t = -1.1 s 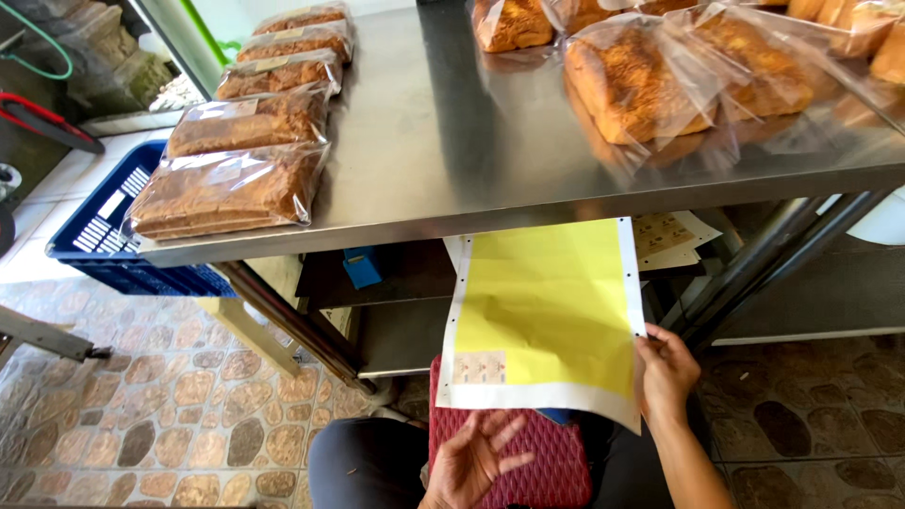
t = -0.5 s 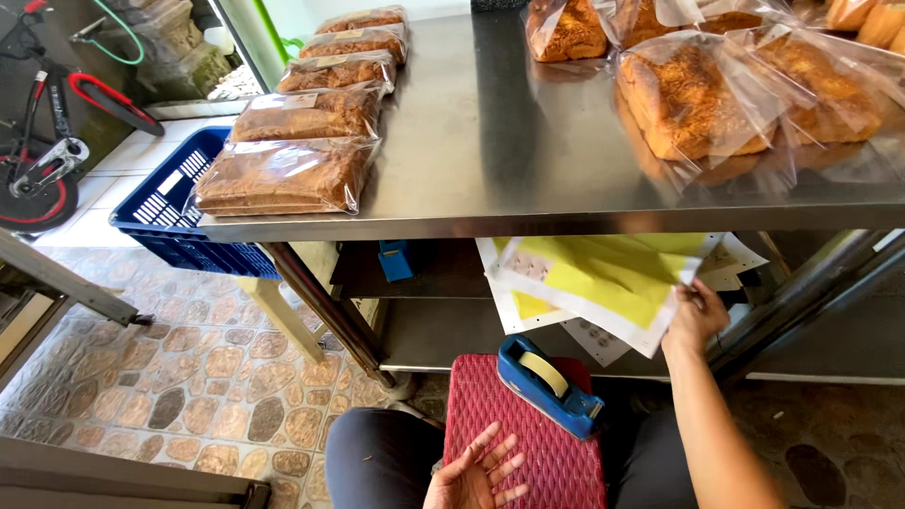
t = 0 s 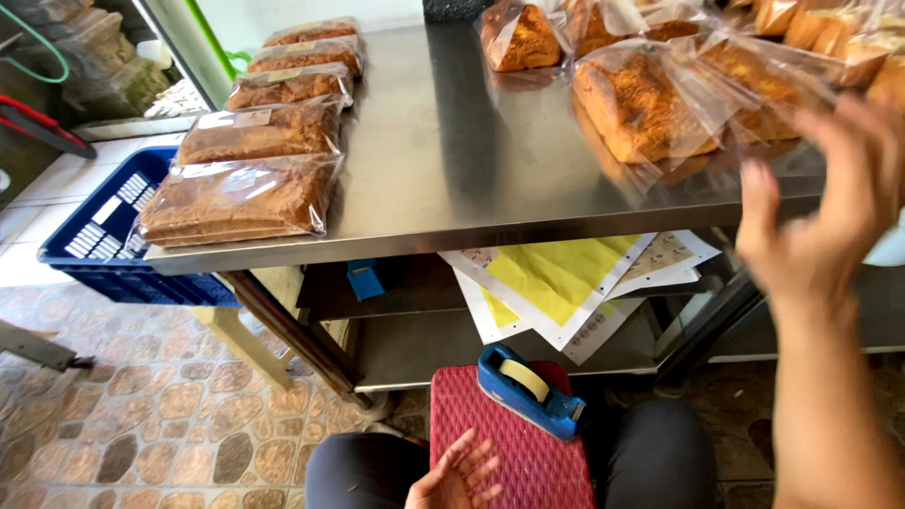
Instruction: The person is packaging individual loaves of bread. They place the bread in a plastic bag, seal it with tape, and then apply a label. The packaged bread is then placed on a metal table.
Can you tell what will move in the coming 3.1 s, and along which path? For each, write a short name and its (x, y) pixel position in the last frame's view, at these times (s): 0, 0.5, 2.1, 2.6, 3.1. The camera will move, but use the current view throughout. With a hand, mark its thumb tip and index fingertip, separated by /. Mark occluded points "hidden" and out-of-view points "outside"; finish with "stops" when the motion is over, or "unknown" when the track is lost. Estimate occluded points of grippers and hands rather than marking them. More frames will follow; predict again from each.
golden loaf in an open plastic bag: (643, 102) (648, 108) (512, 166) stops
ridged golden loaf in an open plastic bag: (756, 85) (755, 106) (618, 144) stops
brown loaf in a clear plastic bag: (672, 20) (672, 20) (657, 16) (678, 24) (729, 89)
left hand: (445, 456)/(472, 431) (365, 477)/(382, 446) unknown
right hand: (780, 159)/(810, 129) (672, 82)/(702, 42) (688, 41)/outside (731, 50)/(738, 38) (845, 109)/(823, 100)

